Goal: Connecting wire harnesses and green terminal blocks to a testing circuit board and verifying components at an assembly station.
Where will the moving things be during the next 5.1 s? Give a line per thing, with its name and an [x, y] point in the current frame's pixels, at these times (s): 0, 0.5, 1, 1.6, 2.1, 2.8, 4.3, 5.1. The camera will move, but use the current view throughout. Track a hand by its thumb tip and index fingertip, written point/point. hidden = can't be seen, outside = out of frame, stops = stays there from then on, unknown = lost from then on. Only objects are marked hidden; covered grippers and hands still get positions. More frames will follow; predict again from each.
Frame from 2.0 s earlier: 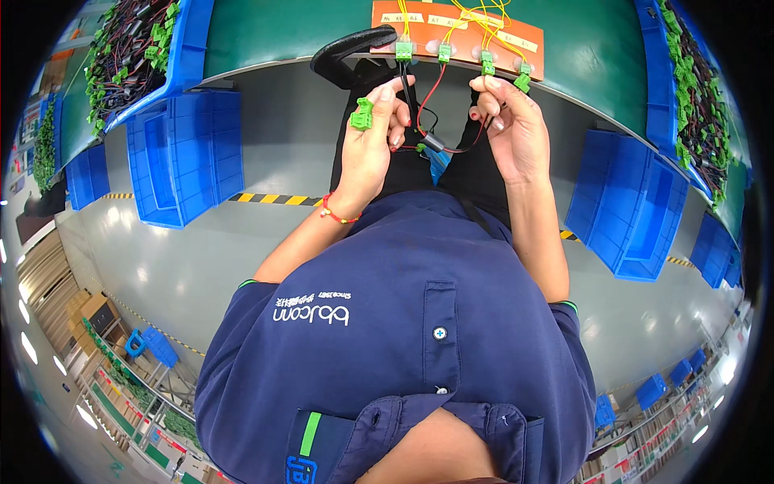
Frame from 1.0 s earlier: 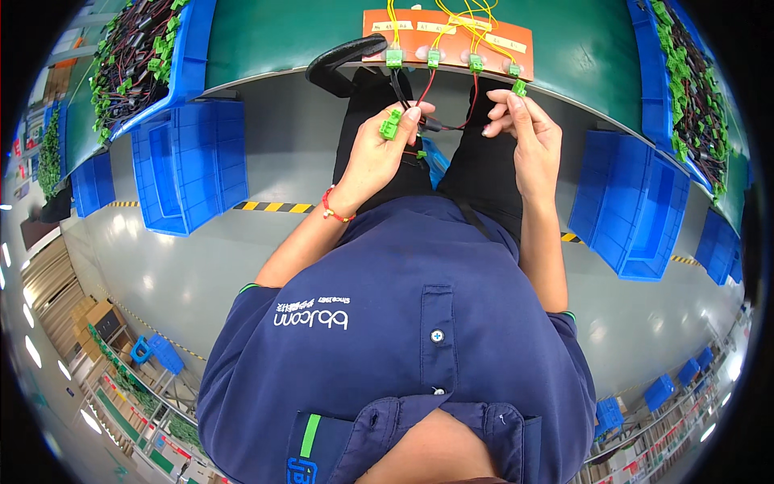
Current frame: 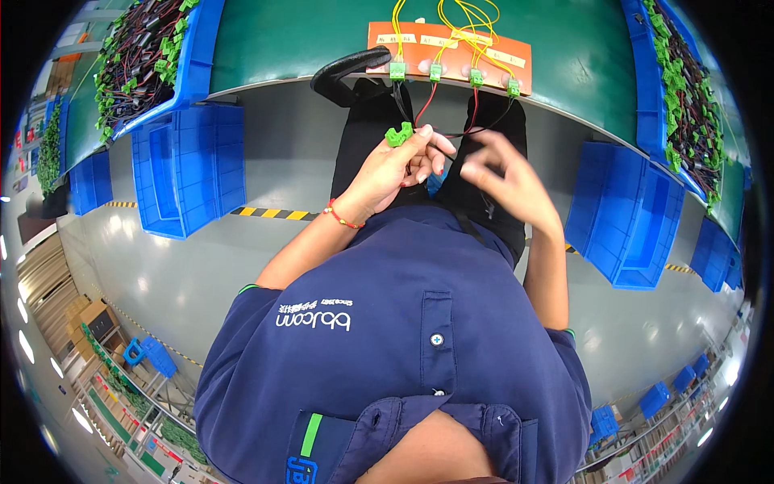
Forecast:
wire harness with green terminal blocks: [409, 155] [398, 151] [400, 131] [408, 146] [227, 160] outside hidden hidden
wire harness with green terminal blocks: [438, 136] [438, 124] [443, 136] [439, 164] [259, 177] [170, 9] hidden hidden
left hand: [429, 128]/[449, 155] [409, 121]/[426, 132] [399, 79]/[440, 95] [413, 92]/[423, 115] [168, 133]/[218, 122] outside [232, 66]/[225, 35] [336, 94]/[345, 67]
right hand: [472, 168]/[471, 140] [576, 163]/[545, 157] [599, 174]/[578, 171] [480, 120]/[459, 136] [685, 127]/[676, 117] [696, 110]/[696, 111] unknown

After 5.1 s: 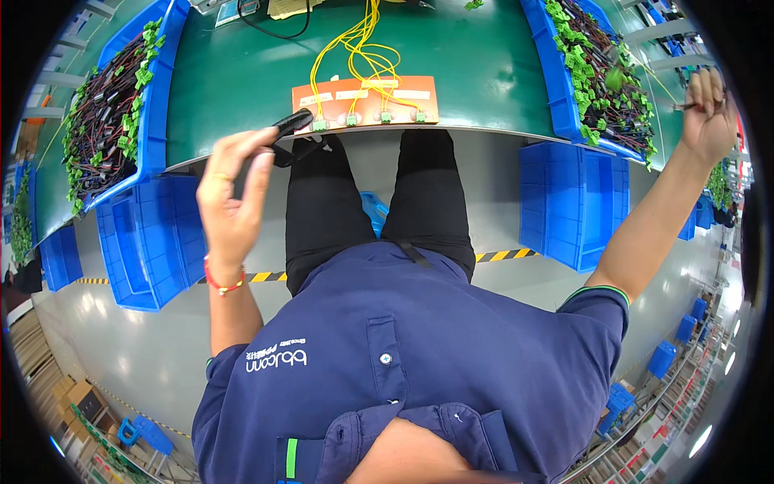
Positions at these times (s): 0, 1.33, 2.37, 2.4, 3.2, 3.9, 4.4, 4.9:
wire harness with green terminal blocks: [677, 106] [373, 186] [377, 171] [377, 172] [346, 181] [366, 180] [384, 180] [393, 179]
left hand: [271, 158]/[274, 134] [358, 141]/[370, 158] [353, 133]/[375, 144] [353, 132]/[375, 143] [329, 145]/[343, 150] [350, 164]/[364, 165] [395, 179]/[390, 157] [395, 136]/[407, 146]

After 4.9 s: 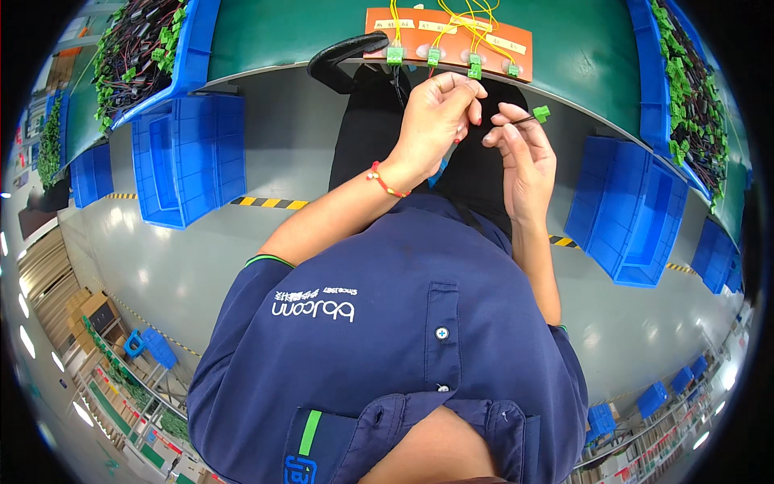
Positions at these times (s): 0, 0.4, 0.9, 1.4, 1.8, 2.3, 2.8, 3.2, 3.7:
wire harness with green terminal blocks: [464, 131] [463, 127] [456, 127] [437, 114] [434, 110] [438, 118] [427, 147] [438, 188] [411, 165]
left hand: [476, 84]/[487, 99] [475, 78]/[484, 85] [452, 115]/[454, 97] [434, 135]/[448, 151] [422, 124]/[425, 149] [404, 74]/[422, 79] [401, 75]/[419, 95] [416, 121]/[433, 140] [406, 117]/[440, 139]
right hand: [513, 123]/[499, 108] [514, 110]/[492, 106] [512, 89]/[494, 91] [471, 136]/[464, 121] [496, 167]/[482, 162] [551, 148]/[528, 140] [480, 90]/[455, 86] [537, 181]/[526, 160] [696, 92]/[692, 92]

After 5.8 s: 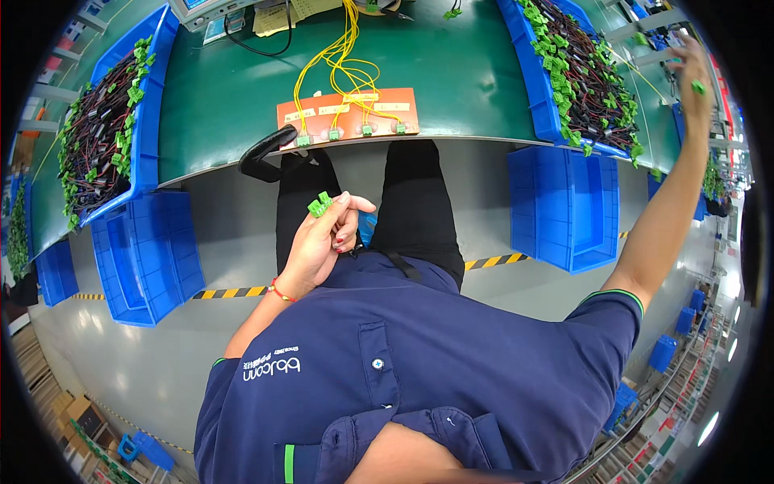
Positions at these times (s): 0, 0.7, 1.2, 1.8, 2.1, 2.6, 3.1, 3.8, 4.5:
wire harness with green terminal blocks: [341, 232] [345, 234] [347, 231] [354, 223] [337, 214] [339, 196] [340, 197] [342, 193] [318, 196]
wire harness with green terminal blocks: hidden [604, 132] [685, 120] [390, 199] [376, 197] [365, 215] [370, 209] [368, 200] [333, 189]
left hand: [345, 192]/[372, 210] [349, 194]/[374, 212] [354, 193]/[378, 212] [360, 180]/[385, 152] [341, 176]/[362, 166] [347, 152]/[374, 158] [337, 151]/[350, 157] [336, 144]/[351, 152] [320, 158]/[335, 163]
right hand: [680, 44]/[664, 42] [607, 142]/[603, 128] [707, 118]/[703, 102] [403, 209]/[410, 203] [377, 205]/[385, 200] [381, 240]/[401, 241] [395, 215]/[409, 200] [403, 185]/[392, 180] [336, 196]/[327, 170]

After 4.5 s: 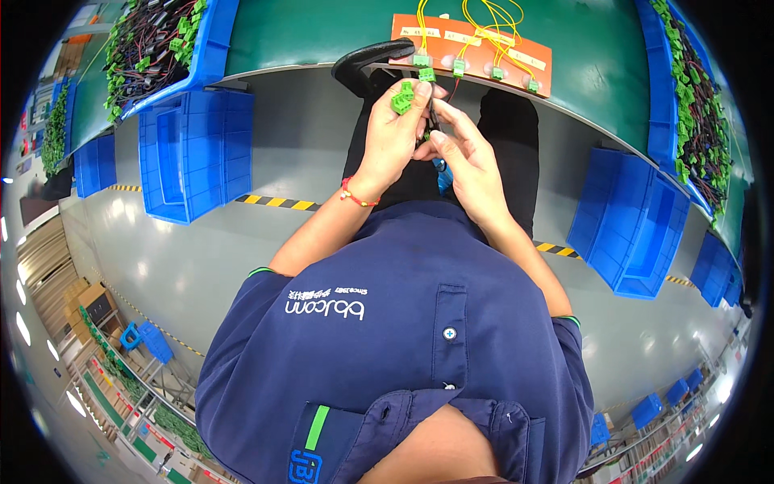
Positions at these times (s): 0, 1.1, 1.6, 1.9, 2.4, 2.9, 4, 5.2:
wire harness with green terminal blocks: [414, 126] [409, 141] [399, 154] [444, 165] [467, 144] [490, 144] [435, 144] [428, 126]
wire harness with green terminal blocks: [433, 123] [433, 130] [438, 137] [459, 144] [484, 140] [493, 135] [450, 139] [454, 145]
left hand: [427, 86]/[440, 96] [417, 108]/[434, 105] [406, 119]/[419, 116] [472, 136]/[480, 118] [483, 89]/[512, 100] [483, 81]/[500, 94] [442, 117]/[454, 128] [435, 63]/[464, 91]
right hand: [436, 132]/[429, 101] [451, 128]/[427, 131] [505, 136]/[485, 132] [466, 145]/[459, 141] [558, 143]/[542, 123] [540, 119]/[516, 129] [433, 162]/[427, 134] [579, 156]/[560, 150]

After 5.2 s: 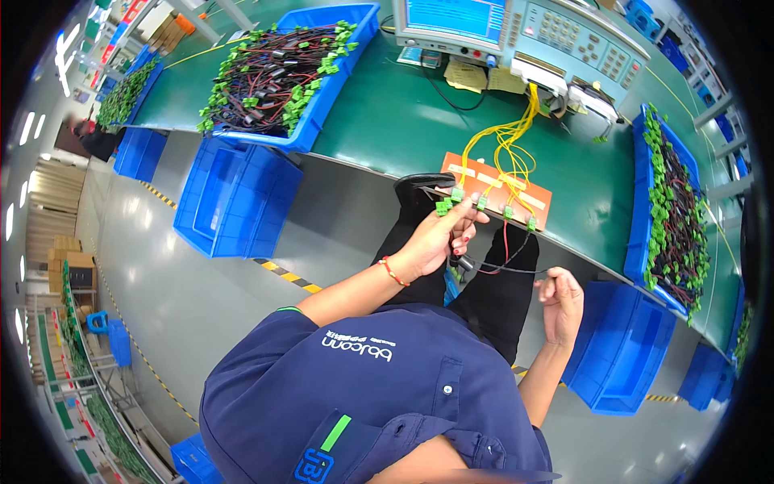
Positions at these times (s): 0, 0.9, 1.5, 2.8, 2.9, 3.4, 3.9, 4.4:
wire harness with green terminal blocks: [450, 244] [405, 251] [290, 32] hidden hidden hidden hidden hidden
wire harness with green terminal blocks: [466, 263] [423, 257] [299, 33] hidden hidden hidden hidden hidden
wire harness with green terminal blocks: hidden hidden hidden [686, 199] [702, 235] [676, 265] [531, 251] [468, 240]
left hand: [466, 197]/[482, 222] [411, 199]/[432, 231] outside unknown
right hand: [560, 277]/[546, 273] [476, 284]/[465, 277] [473, 289]/[467, 283] [683, 192]/[687, 194] [709, 209]/[703, 213] [662, 276]/[638, 267] [522, 254]/[514, 245] [458, 258]/[467, 233]

